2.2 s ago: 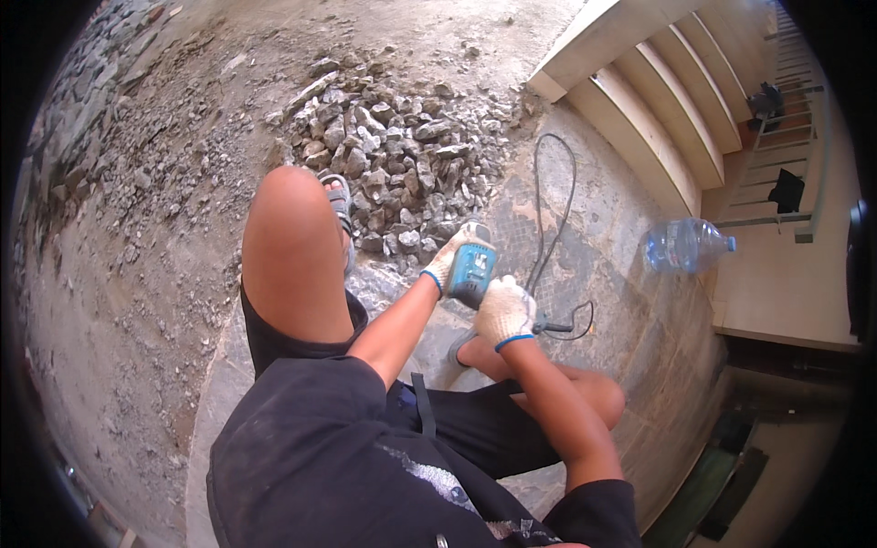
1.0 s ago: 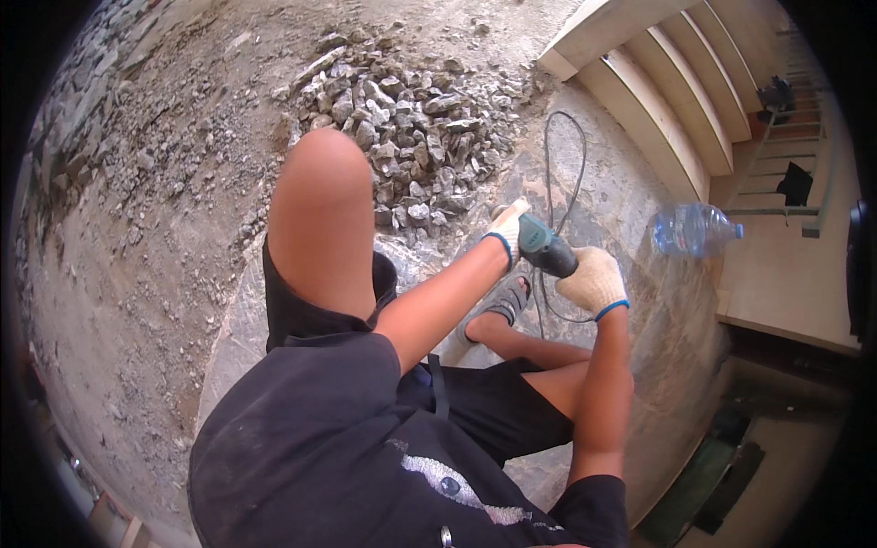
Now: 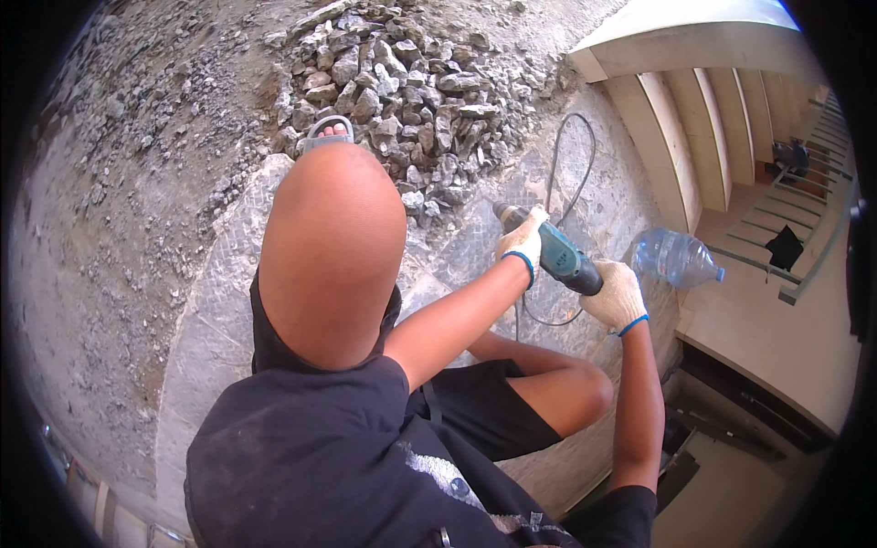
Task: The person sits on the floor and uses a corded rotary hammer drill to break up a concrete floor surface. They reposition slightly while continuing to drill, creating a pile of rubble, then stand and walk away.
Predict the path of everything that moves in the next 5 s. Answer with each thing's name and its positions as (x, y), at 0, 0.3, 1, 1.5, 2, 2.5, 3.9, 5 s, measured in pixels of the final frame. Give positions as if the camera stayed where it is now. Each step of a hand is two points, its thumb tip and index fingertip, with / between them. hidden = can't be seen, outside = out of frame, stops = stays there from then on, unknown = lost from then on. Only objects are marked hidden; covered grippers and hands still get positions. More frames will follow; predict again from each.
teal corded rotary hammer drill: (559, 253) (556, 256) (519, 275) (513, 263) (533, 286) (530, 301) (522, 314) (523, 310)
left hand: (538, 212)/(529, 230) (536, 216)/(527, 231) (516, 232)/(512, 240) (504, 212)/(515, 225) (520, 230)/(507, 248) (513, 246)/(521, 261) (508, 264)/(515, 276) (510, 261)/(511, 274)
right hand: (585, 294)/(587, 282) (580, 295)/(581, 283) (529, 318)/(536, 308) (526, 304)/(535, 296) (551, 332)/(554, 311) (554, 343)/(557, 324) (544, 350)/(548, 341) (544, 345)/(549, 335)

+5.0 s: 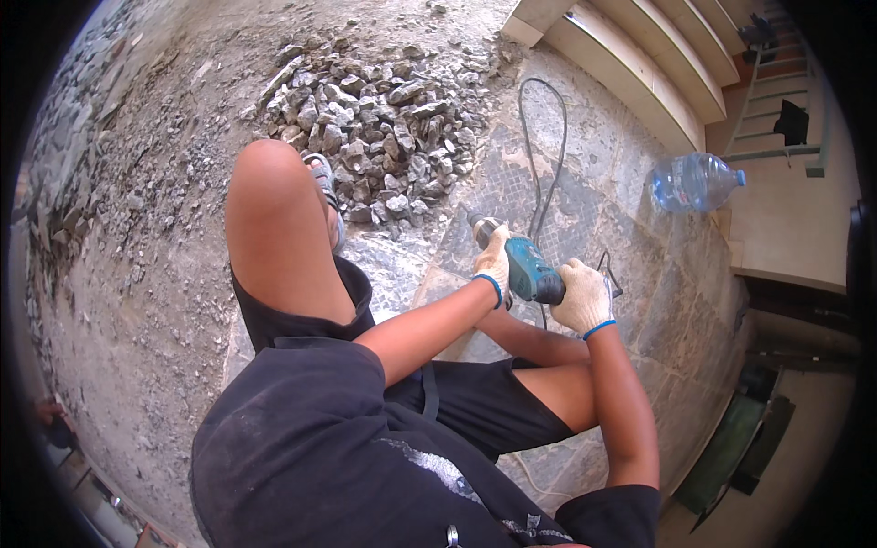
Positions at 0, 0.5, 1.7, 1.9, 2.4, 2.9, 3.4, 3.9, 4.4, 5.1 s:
teal corded rotary hammer drill: (529, 269) (529, 264) (520, 222) (523, 203) (545, 177) (534, 191) (525, 218) (529, 221) (531, 239) (494, 241)
left hand: (501, 225)/(514, 240) (502, 220)/(514, 235) (496, 181)/(502, 191) (493, 167)/(508, 177) (507, 158)/(518, 177) (503, 167)/(512, 189) (497, 179)/(505, 199) (500, 180)/(507, 201) (501, 194)/(511, 209) (475, 197)/(493, 210)
right hand: (558, 295)/(559, 284) (559, 293)/(558, 279) (546, 249)/(551, 240) (551, 228)/(556, 217) (575, 190)/(572, 179) (561, 204)/(561, 192) (543, 238)/(544, 224) (559, 254)/(555, 234) (557, 266)/(562, 252) (517, 274)/(525, 260)

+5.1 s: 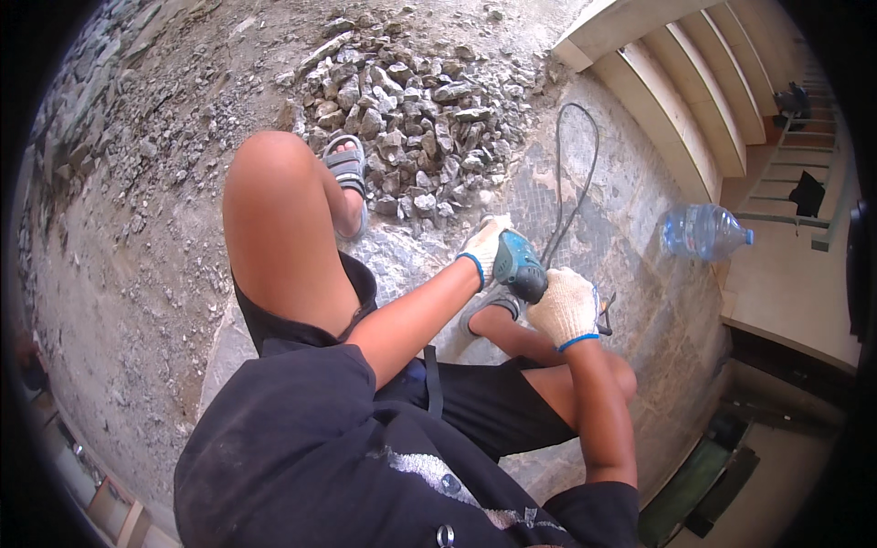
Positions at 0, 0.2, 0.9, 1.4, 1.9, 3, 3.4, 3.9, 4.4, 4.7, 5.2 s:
teal corded rotary hammer drill: (518, 263) (523, 262) (542, 275) (535, 244) (542, 226) (536, 270) (552, 266) (555, 287) (534, 266) (497, 290) (494, 291)
left hand: (503, 215)/(519, 231) (506, 216)/(519, 230) (521, 225)/(527, 239) (510, 201)/(520, 215) (515, 193)/(522, 204) (524, 226)/(522, 239) (542, 217)/(537, 236) (532, 238)/(530, 260) (510, 220)/(520, 234) (490, 241)/(512, 259) (485, 243)/(506, 261)
right hand: (537, 300)/(547, 288) (541, 297)/(548, 286) (566, 308)/(572, 297) (562, 272)/(571, 261) (577, 251)/(576, 240) (555, 302)/(561, 293) (566, 304)/(573, 294) (581, 318)/(584, 303) (560, 297)/(567, 287) (491, 327)/(527, 312) (502, 332)/(519, 317)

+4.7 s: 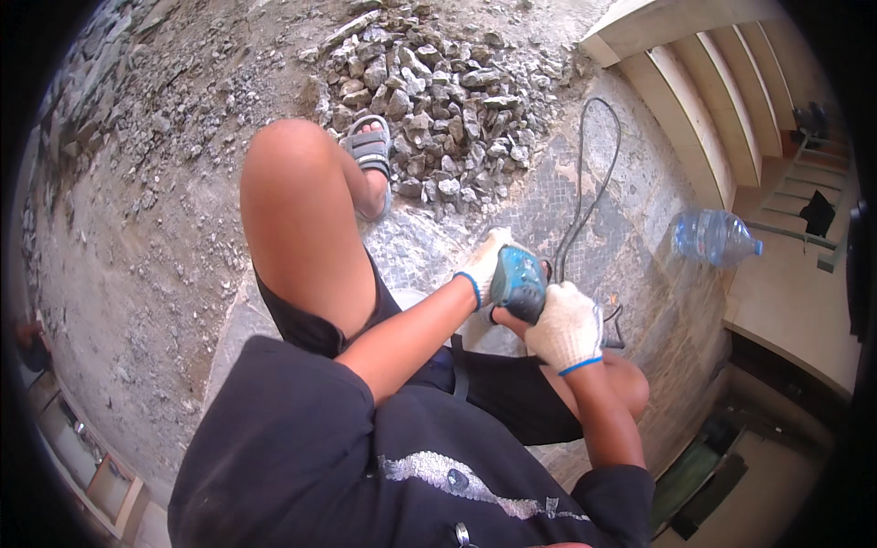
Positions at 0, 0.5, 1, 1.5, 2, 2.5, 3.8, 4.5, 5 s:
teal corded rotary hammer drill: (519, 279) (515, 280) (508, 290) (523, 282) (530, 298) (531, 307) (511, 293) (502, 302) (520, 286)
left hand: (514, 230)/(534, 250) (508, 231)/(527, 251) (506, 243)/(520, 259) (522, 235)/(522, 244) (519, 245)/(518, 261) (523, 252)/(533, 269) (501, 246)/(504, 255) (499, 253)/(504, 260) (520, 235)/(524, 237)
right hand: (513, 316)/(548, 304) (522, 322)/(539, 308) (504, 328)/(530, 317) (517, 321)/(539, 308) (537, 336)/(553, 322) (544, 342)/(557, 332) (524, 331)/(533, 318) (512, 344)/(523, 327) (524, 326)/(542, 315)

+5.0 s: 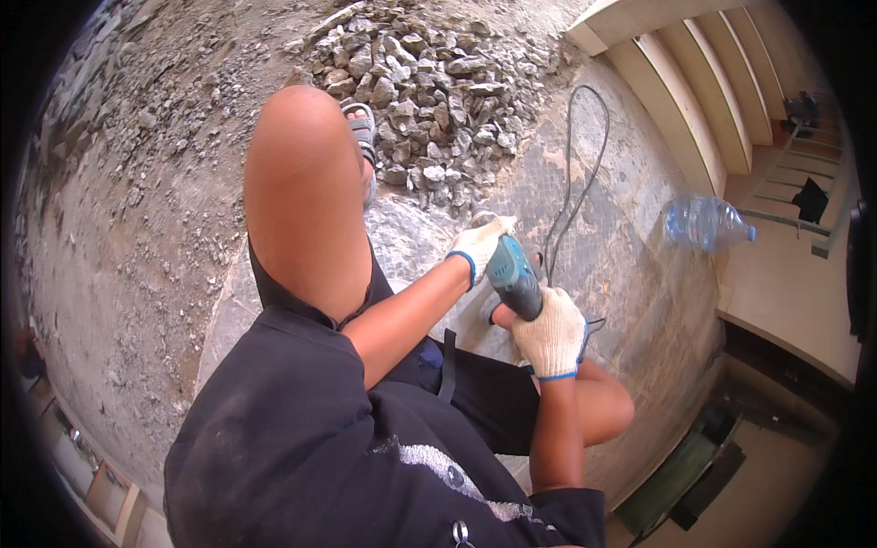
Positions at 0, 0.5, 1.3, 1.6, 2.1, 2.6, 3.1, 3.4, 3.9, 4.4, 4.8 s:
teal corded rotary hammer drill: (510, 271) (534, 294) (527, 284) (527, 291) (516, 290) (514, 301) (511, 297) stops
left hand: (508, 220)/(513, 222) (525, 238)/(527, 260) (510, 231)/(519, 248) (508, 238)/(514, 255) (502, 237)/(508, 254) (501, 246)/(504, 265) (500, 245)/(503, 262) (496, 251)/(505, 267) (497, 249)/(494, 254) (498, 242)/(494, 249) (501, 243)/(494, 249)
right hand: (515, 312)/(533, 300) (543, 334)/(562, 316) (548, 319)/(561, 305) (545, 326)/(559, 313) (536, 328)/(544, 312) (531, 335)/(539, 323) (527, 335)/(536, 321) (526, 335)/(533, 325) (520, 333)/(527, 323) stops

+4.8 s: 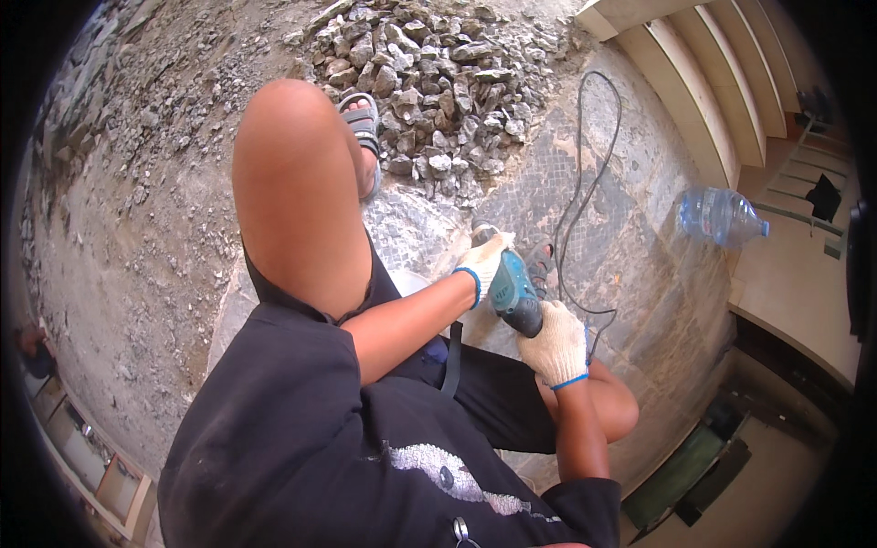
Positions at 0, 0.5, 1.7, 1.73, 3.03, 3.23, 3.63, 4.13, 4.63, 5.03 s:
teal corded rotary hammer drill: (513, 288) (513, 290) (494, 284) (495, 285) (497, 286) (490, 281) (497, 287) (502, 288) (520, 303) (495, 303)
left hand: (509, 234)/(502, 240) (505, 230)/(506, 241) (489, 229)/(502, 247) (491, 231)/(504, 249) (498, 231)/(507, 250) (500, 235)/(507, 244) (500, 236)/(507, 246) (501, 237)/(507, 248) (519, 237)/(534, 263) (490, 240)/(510, 262)
right hand: (528, 327)/(533, 315) (531, 331)/(536, 314) (522, 344)/(525, 310) (524, 345)/(525, 311) (521, 345)/(523, 321) (512, 342)/(517, 323) (520, 346)/(523, 322) (524, 344)/(526, 321) (551, 364)/(557, 341) (525, 363)/(529, 337)

